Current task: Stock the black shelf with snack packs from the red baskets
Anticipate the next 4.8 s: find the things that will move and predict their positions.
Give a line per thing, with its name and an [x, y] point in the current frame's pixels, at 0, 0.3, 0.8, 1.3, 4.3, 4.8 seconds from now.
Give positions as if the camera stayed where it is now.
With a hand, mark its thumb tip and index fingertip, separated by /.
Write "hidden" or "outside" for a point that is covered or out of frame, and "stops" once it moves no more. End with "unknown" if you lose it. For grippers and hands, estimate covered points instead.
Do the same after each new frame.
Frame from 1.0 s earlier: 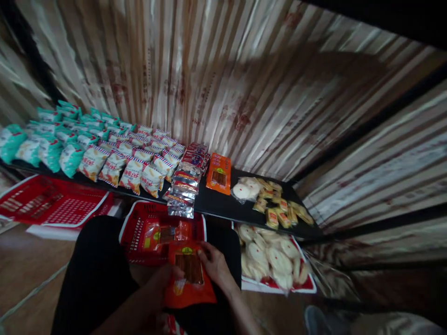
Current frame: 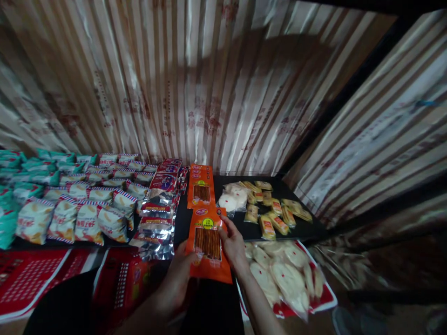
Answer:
orange snack stick pack: [208, 244] [205, 208] [201, 202] [200, 200] stops
left hand: [201, 254]/[199, 240] [200, 223]/[197, 211] unknown
right hand: [219, 226]/[220, 216] [215, 198]/[212, 192] [210, 191]/[208, 188] [206, 190]/[207, 187] unknown

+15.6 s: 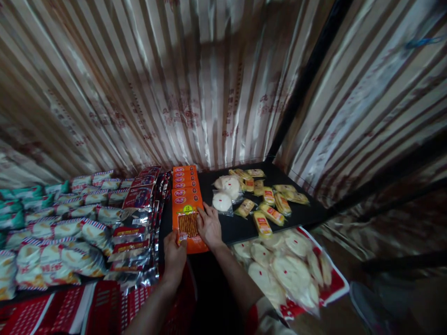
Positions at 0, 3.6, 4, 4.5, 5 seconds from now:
right hand: [200, 216]/[198, 208] [141, 300]/[138, 307] outside outside [179, 323]/[181, 299]

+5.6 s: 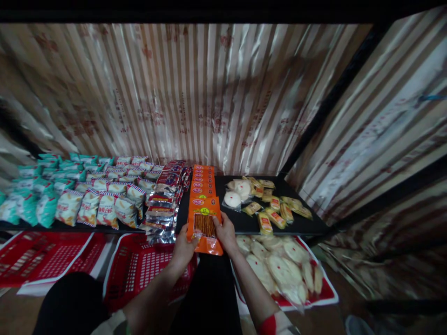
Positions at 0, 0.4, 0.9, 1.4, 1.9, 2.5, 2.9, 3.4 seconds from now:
orange snack stick pack: [205, 224] [204, 217] [202, 215] [203, 218] [206, 219] [205, 221] stops
left hand: [198, 236]/[193, 224] [197, 225]/[191, 212] [192, 226]/[189, 213] [193, 229]/[190, 218] [206, 220]/[207, 209] [213, 211]/[208, 199] [214, 210]/[208, 200] [209, 209]/[206, 198]
right hand: [215, 215]/[215, 211] [216, 210]/[219, 203] [213, 210]/[214, 204] [215, 210]/[214, 205] [214, 210]/[214, 205] [213, 194]/[214, 191] [211, 190]/[212, 186] [209, 190]/[210, 185]

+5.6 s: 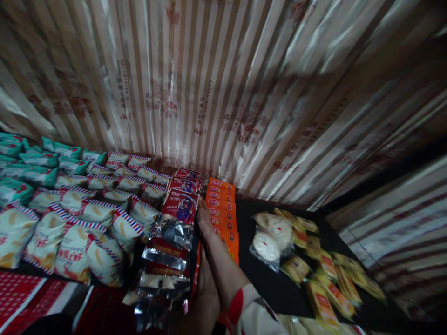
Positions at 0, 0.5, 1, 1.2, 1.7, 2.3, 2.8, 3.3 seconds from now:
orange snack stick pack: hidden hidden [222, 286] [221, 285] [218, 281] [215, 280] stops

